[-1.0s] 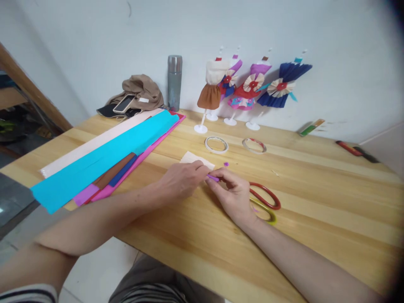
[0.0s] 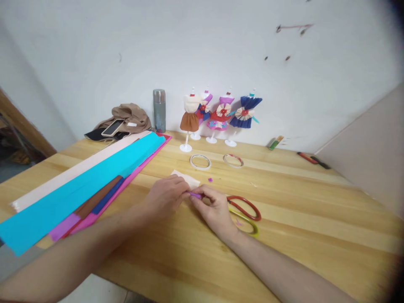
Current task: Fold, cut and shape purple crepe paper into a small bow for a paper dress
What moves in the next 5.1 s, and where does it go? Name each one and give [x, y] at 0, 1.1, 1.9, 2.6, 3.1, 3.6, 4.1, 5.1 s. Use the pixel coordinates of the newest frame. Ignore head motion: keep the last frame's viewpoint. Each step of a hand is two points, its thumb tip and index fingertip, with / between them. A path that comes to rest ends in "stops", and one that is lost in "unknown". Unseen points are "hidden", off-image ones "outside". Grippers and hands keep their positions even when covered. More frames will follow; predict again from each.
folded purple crepe paper piece: [194, 195] [192, 195] [188, 195] [189, 197] [187, 194] [186, 199] [183, 202] [190, 194]
left hand: [187, 191]/[186, 195] [188, 194]/[188, 198] [182, 194]/[180, 199] [184, 193]/[181, 198] [185, 195]/[186, 193] [183, 197]/[178, 203] [183, 201]/[179, 205] [184, 192]/[180, 198]
right hand: [191, 195]/[190, 198] [190, 197]/[189, 200] [188, 197]/[186, 200] [196, 191]/[194, 190] [190, 197]/[189, 202] [187, 202]/[185, 203] [189, 204]/[189, 208] [195, 188]/[194, 191]

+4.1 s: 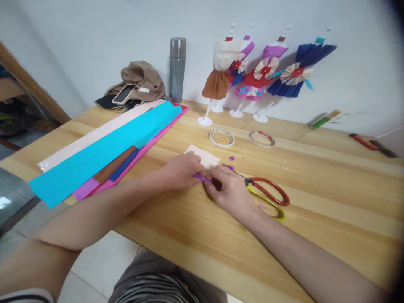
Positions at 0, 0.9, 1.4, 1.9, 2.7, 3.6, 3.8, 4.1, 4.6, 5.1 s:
folded purple crepe paper piece: [200, 178] [209, 171] [205, 154] [197, 133] [197, 137] [194, 132] [191, 129] [186, 125] [191, 124] [196, 127]
left hand: [200, 177]/[195, 181] [202, 168]/[197, 173] [199, 151]/[193, 160] [193, 134]/[191, 146] [202, 137]/[201, 148] [197, 133]/[197, 142] [195, 129]/[193, 138] [190, 125]/[190, 134] [195, 126]/[194, 137] [197, 130]/[198, 142]
right hand: [207, 180]/[206, 184] [217, 164]/[215, 167] [221, 146]/[218, 148] [236, 133]/[236, 139] [227, 137]/[229, 143] [226, 137]/[229, 145] [225, 135]/[228, 145] [221, 139]/[216, 141] [231, 129]/[230, 130] [235, 134]/[236, 134]

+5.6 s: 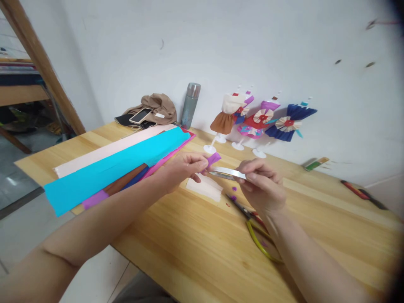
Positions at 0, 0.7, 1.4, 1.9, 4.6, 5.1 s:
folded purple crepe paper piece: [213, 159] [215, 165] [218, 170] [218, 170] [193, 147] [193, 146]
white tape roll: [227, 173] [221, 165] [220, 166] [220, 167] [219, 146] [217, 145]
left hand: [215, 164]/[211, 173] [211, 167]/[209, 177] [212, 170]/[208, 181] [212, 172]/[208, 181] [194, 147]/[197, 151] [192, 146]/[197, 150]
right hand: [245, 171]/[244, 173] [232, 177]/[224, 173] [233, 180]/[229, 182] [238, 181]/[229, 183] [259, 169]/[257, 172] [232, 202]/[235, 202]

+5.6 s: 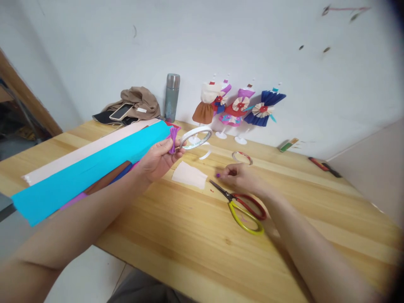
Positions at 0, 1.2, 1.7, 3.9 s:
folded purple crepe paper piece: [174, 141] [172, 140] [175, 144] [183, 149]
white tape roll: [196, 138] [198, 137] [202, 141] [208, 149]
scissors with red and yellow handles: [237, 204] [239, 188] [221, 174] [234, 211]
short white tape strip: [205, 155] [211, 156] [196, 156] hidden
left hand: [176, 140]/[177, 144] [175, 138]/[177, 143] [179, 140]/[179, 147] [185, 148]/[188, 157]
right hand: [219, 177]/[225, 180] [258, 195]/[223, 184] [226, 171]/[211, 173] unknown

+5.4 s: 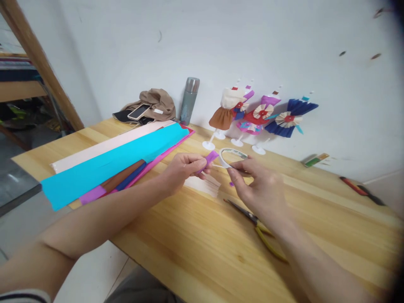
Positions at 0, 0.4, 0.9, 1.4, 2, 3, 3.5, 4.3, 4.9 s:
folded purple crepe paper piece: [209, 159] [204, 155] [205, 159] [210, 159] [205, 154] [204, 158] [196, 142] [213, 169] [212, 204]
white tape roll: [234, 159] [236, 158] [230, 161] [230, 161] [208, 170] [204, 155] [198, 143] [214, 166] [217, 206]
small cream crepe paper piece: [203, 184] [203, 184] [203, 184] [203, 184] [203, 184] [203, 184] [199, 178] [201, 161] [212, 177]
left hand: [209, 161]/[209, 169] [205, 155]/[205, 163] [208, 160]/[209, 167] [205, 161]/[212, 165] [204, 156]/[205, 166] [202, 158]/[202, 168] [196, 143]/[195, 150] [207, 170]/[209, 178] [208, 204]/[208, 212]
right hand: [231, 169]/[229, 174] [231, 169]/[228, 177] [225, 172]/[223, 178] [225, 171]/[223, 177] [220, 180]/[214, 180] [223, 180]/[218, 162] [211, 187]/[212, 187] [234, 170]/[226, 159] [231, 184]/[220, 192]

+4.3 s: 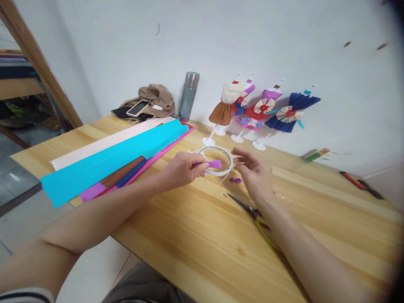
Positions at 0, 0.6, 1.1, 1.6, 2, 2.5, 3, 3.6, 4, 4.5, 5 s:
folded purple crepe paper piece: [213, 164] [213, 199] [210, 206] [209, 181] [211, 175] [218, 178] [218, 178] [216, 175] [215, 174] [218, 174] [214, 183]
white tape roll: [215, 161] [217, 201] [211, 210] [203, 192] [203, 188] stops
small cream crepe paper piece: [201, 157] [212, 173] [204, 153] stops
left hand: [207, 166]/[209, 174] [208, 200]/[208, 208] [206, 205]/[199, 214] [207, 181]/[198, 187] unknown
right hand: [234, 165]/[226, 154] [231, 179]/[220, 187] [232, 176]/[218, 176] [222, 180]/[214, 186] [209, 183]/[207, 167] [211, 180]/[214, 183] [212, 179]/[215, 184] [217, 173]/[220, 178] [216, 175]/[219, 178] [226, 170]/[221, 165] [215, 186]/[210, 183]

